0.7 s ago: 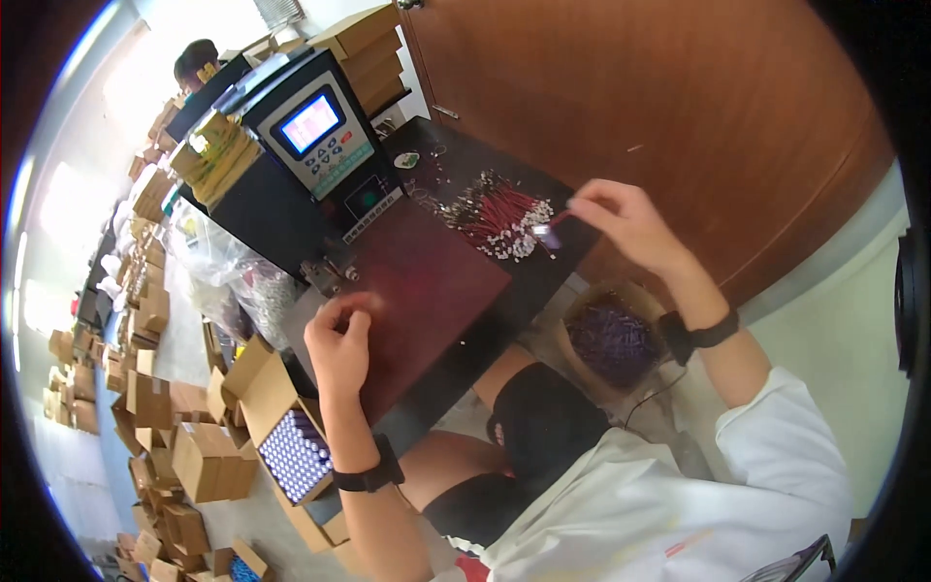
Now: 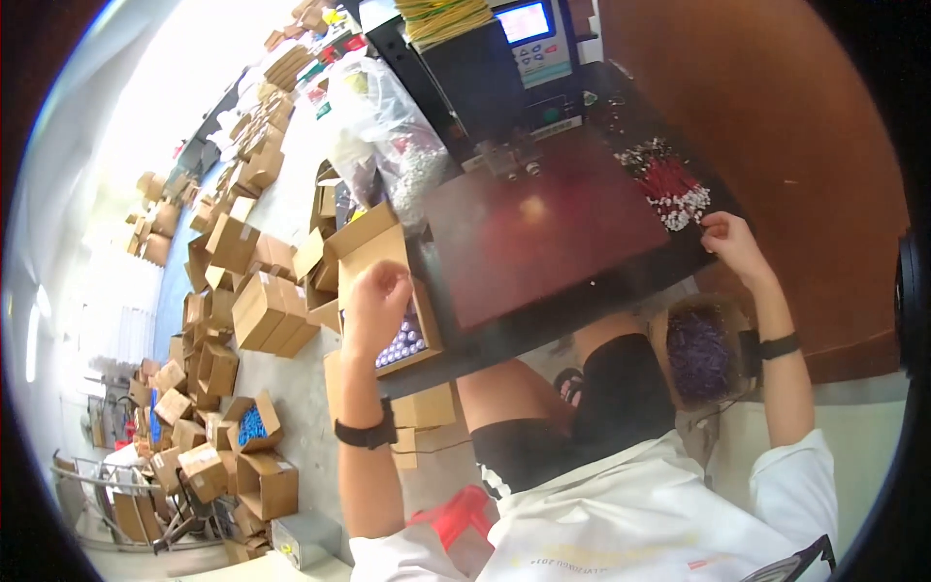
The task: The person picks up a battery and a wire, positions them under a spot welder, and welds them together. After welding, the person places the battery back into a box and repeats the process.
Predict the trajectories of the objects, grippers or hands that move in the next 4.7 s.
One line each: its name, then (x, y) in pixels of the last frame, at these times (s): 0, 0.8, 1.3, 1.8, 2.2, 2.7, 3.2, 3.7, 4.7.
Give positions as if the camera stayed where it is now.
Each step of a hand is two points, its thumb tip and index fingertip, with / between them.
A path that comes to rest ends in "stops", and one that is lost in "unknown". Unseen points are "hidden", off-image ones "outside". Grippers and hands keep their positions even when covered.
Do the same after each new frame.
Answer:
purple cylindrical battery: hidden (374, 334) (502, 209) (522, 193) (520, 190) (520, 190) (494, 204) (524, 188) (727, 236)
short red wire: hidden (719, 179) (594, 172) (573, 170) (568, 166) (568, 164) (558, 173) (546, 171) (738, 222)
left hand: (409, 280)/(410, 271) (396, 332)/(395, 328) (506, 220)/(496, 213) (526, 204)/(508, 194) (524, 207)/(510, 194) (526, 204)/(512, 193) (507, 199)/(498, 196) (535, 201)/(515, 202) (510, 206)/(517, 194)
right hand: (704, 238)/(703, 224) (733, 183)/(735, 185) (607, 172)/(603, 180) (590, 166)/(583, 176) (586, 161)/(578, 174) (586, 159)/(579, 172) (573, 172)/(573, 176) (553, 173)/(553, 176) (746, 213)/(747, 219)

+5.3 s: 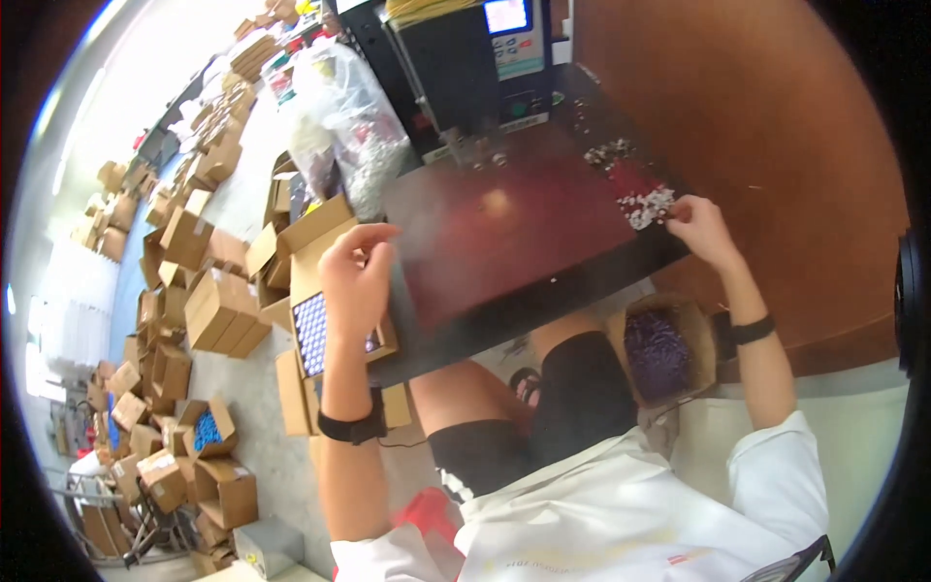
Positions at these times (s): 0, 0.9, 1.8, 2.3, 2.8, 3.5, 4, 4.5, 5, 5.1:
purple cylindrical battery: hidden hidden hidden (328, 290) (478, 211) (495, 194) stops
short red wire: hidden (668, 214) (641, 202) (619, 193) (558, 178) (539, 168) (540, 166) (554, 155) (520, 180) (516, 183)
left hand: (384, 248)/(389, 236) (367, 316)/(359, 308) (357, 315)/(351, 301) (354, 276)/(347, 260) (481, 221)/(468, 204) (498, 210)/(485, 196) (496, 208)/(485, 198) (499, 207)/(482, 202) (498, 208)/(483, 209) (499, 208)/(484, 210)
right hand: (671, 222)/(672, 214) (686, 219)/(679, 218) (678, 242)/(675, 249) (649, 202)/(643, 200) (563, 178)/(561, 179) (550, 164)/(554, 165) (550, 161)/(556, 162) (560, 163)/(561, 164) (528, 188)/(530, 188) (525, 186)/(526, 186)

